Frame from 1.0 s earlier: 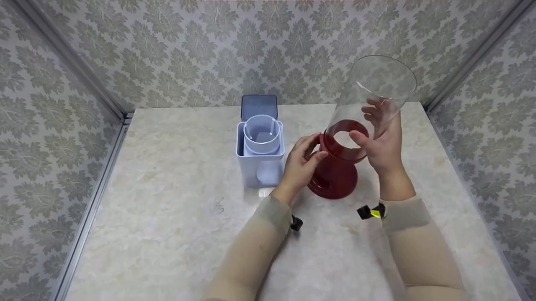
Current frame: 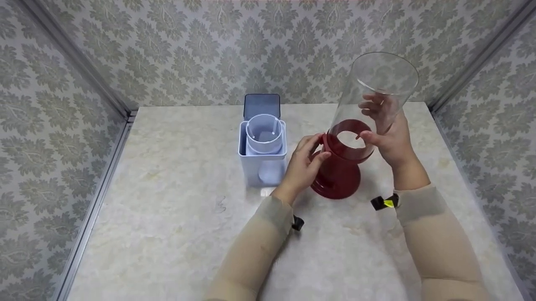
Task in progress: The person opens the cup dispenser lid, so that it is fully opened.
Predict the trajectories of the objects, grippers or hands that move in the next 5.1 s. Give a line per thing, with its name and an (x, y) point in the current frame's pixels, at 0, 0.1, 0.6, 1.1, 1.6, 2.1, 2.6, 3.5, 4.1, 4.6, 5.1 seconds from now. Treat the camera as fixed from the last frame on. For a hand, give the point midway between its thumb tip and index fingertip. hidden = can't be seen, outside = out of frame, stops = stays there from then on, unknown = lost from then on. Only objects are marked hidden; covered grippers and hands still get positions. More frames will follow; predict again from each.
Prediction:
clear plastic tube cover: (371, 102) (371, 102) (371, 102) (371, 102) (372, 102) (375, 98) (384, 87) (414, 52) (378, 81) (353, 97) (338, 100)
right hand: (358, 111) (358, 111) (359, 109) (359, 110) (360, 110) (362, 108) (370, 99) (408, 62) (372, 83) (347, 96) (335, 98)

